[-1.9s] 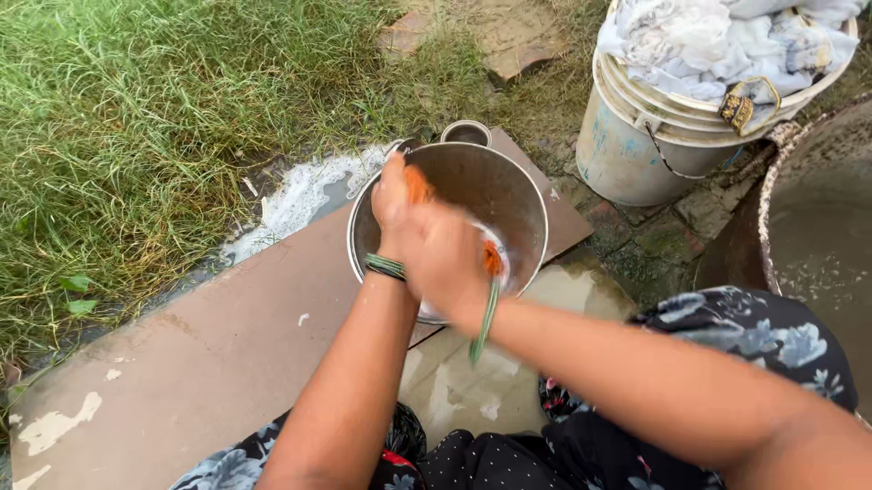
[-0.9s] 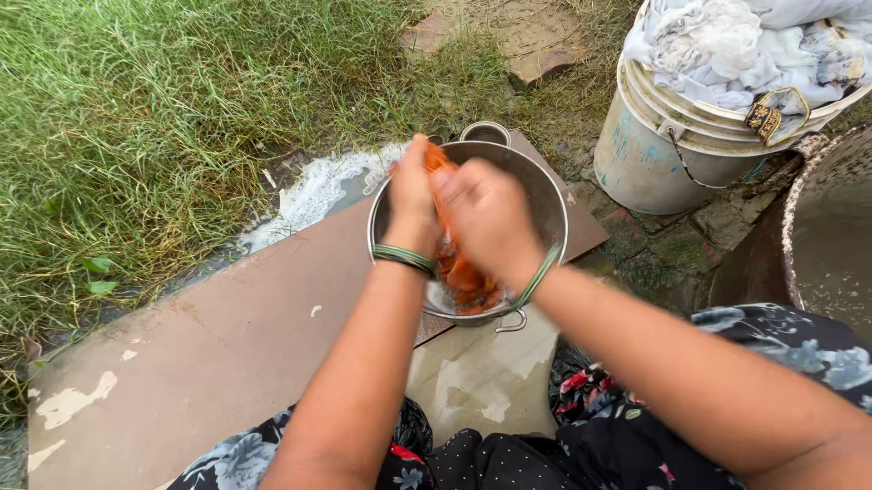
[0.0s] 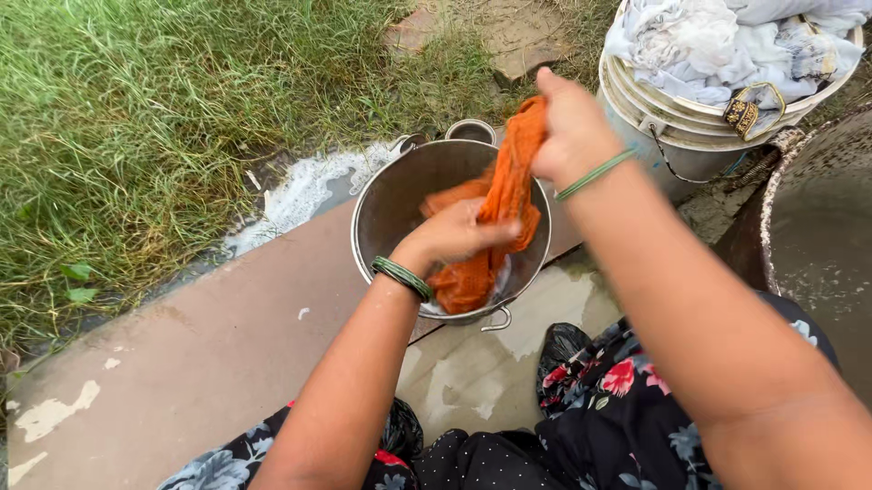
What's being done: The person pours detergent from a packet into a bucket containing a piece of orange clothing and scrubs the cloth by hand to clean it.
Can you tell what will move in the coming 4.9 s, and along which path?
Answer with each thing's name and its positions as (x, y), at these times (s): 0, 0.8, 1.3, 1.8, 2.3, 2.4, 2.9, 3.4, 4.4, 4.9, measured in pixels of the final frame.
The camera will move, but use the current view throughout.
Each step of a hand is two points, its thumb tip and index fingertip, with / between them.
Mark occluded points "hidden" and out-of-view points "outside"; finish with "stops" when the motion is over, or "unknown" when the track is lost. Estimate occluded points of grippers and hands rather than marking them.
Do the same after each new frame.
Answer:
orange cloth: (501, 204) (463, 212) (478, 206) (483, 228) (454, 216) (451, 219) (476, 224) (463, 269) (481, 218) (500, 220)
left hand: (499, 199)/(511, 201) (428, 162)/(443, 149) (430, 147)/(429, 160) (475, 164)/(483, 163) (401, 154)/(427, 148) (388, 145)/(412, 147) (424, 153)/(436, 177) (453, 191)/(438, 200) (433, 170)/(449, 196) (476, 175)/(494, 191)
right hand: (532, 67)/(512, 91) (483, 135)/(478, 165) (424, 183)/(430, 192) (500, 94)/(492, 122) (456, 144)/(460, 150) (453, 152)/(460, 163) (437, 182)/(442, 189) (483, 250)/(464, 216) (473, 188)/(467, 170) (504, 165)/(511, 181)

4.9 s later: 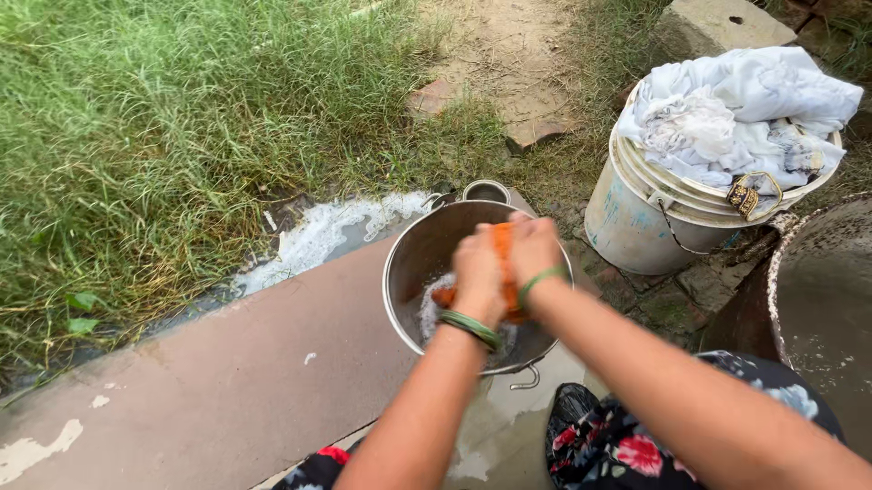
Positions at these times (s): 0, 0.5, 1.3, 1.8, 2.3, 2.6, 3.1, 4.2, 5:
orange cloth: (501, 272) (473, 272) (468, 260) (471, 234) (455, 235) (473, 271) (486, 283) (498, 279) (446, 273)
left hand: (480, 229)/(497, 244) (428, 232)/(444, 244) (426, 206)/(432, 215) (460, 227)/(475, 228) (439, 227)/(456, 241) (441, 219)/(460, 222) (474, 246)/(472, 257) (459, 234)/(472, 248) (418, 220)/(422, 242)
right hand: (508, 222)/(514, 237) (456, 261)/(453, 273) (486, 230)/(459, 236) (465, 228)/(482, 233) (470, 236)/(482, 243) (490, 232)/(469, 238) (478, 206)/(484, 220) (455, 245)/(460, 247) (443, 259)/(449, 260)

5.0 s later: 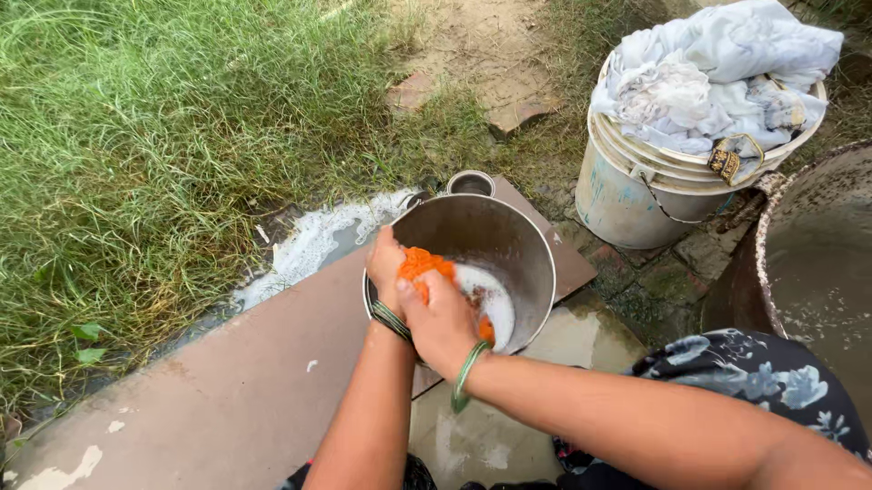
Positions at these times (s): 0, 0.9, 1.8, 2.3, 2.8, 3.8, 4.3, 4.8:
orange cloth: (433, 275) (447, 252) (449, 263) (473, 273) (462, 275) (471, 251) (460, 263) (457, 265)
left hand: (402, 225)/(409, 246) (452, 239)/(471, 251) (398, 213)/(426, 203) (441, 240)/(456, 247) (447, 234)/(459, 242) (441, 234)/(457, 240) (441, 234)/(453, 254) (440, 229)/(441, 225)
right hand: (426, 262)/(434, 262) (475, 196)/(489, 210) (453, 234)/(438, 246) (439, 250)/(447, 268) (471, 205)/(471, 235) (430, 245)/(442, 248) (471, 202)/(471, 234) (481, 213)/(464, 231)

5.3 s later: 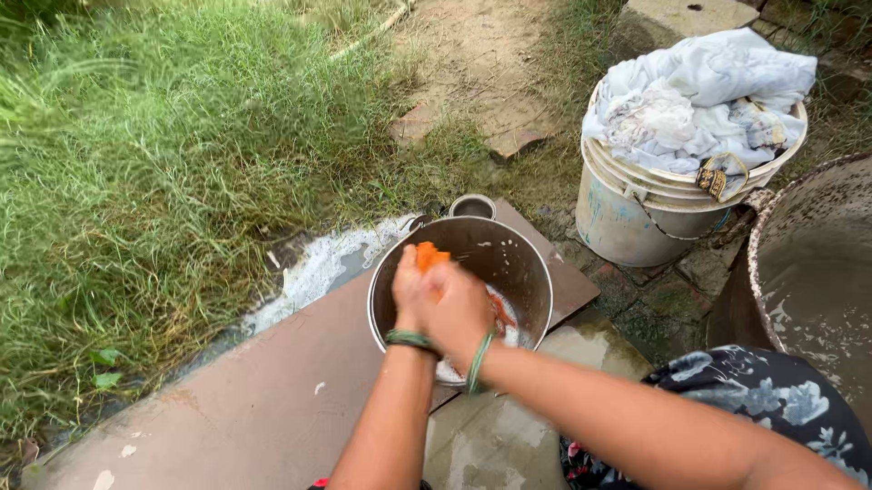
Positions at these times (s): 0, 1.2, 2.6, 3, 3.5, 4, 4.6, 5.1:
orange cloth: (439, 265) (445, 282) (456, 278) (476, 294) (462, 295) (458, 291) (454, 292) (435, 270)
left hand: (416, 246)/(433, 249) (434, 256)/(448, 266) (441, 251)/(450, 249) (467, 256)/(463, 241) (442, 245)/(466, 261) (430, 243)/(440, 256) (423, 251)/(450, 261) (398, 241)/(422, 245)
right hand: (428, 264)/(442, 280) (437, 249)/(450, 264) (465, 220)/(477, 234) (476, 232)/(467, 246) (455, 225)/(466, 250) (457, 239)/(465, 260) (464, 213)/(465, 224) (440, 262)/(446, 281)

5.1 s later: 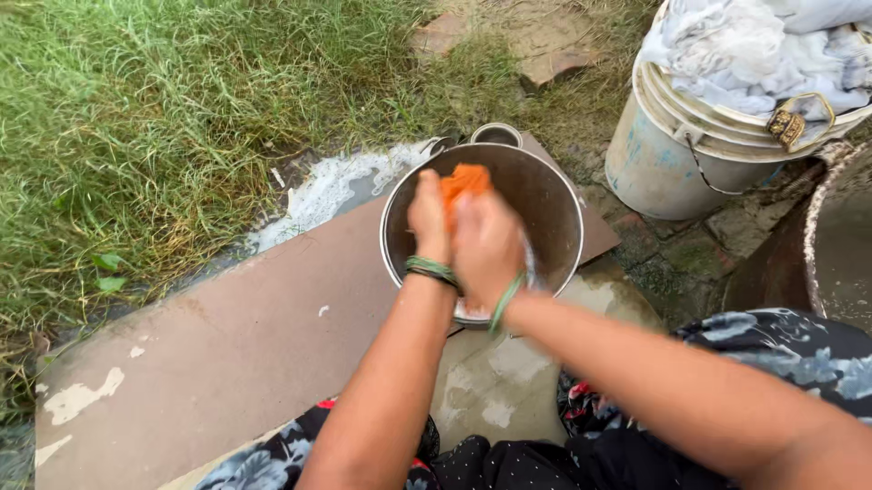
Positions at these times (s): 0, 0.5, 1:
orange cloth: (465, 197) (478, 216) (486, 210)
left hand: (425, 161)/(451, 168) (440, 158)/(434, 145) (456, 159)/(463, 164)
right hand: (475, 188)/(477, 210) (517, 163)/(503, 164) (534, 139)/(530, 147)

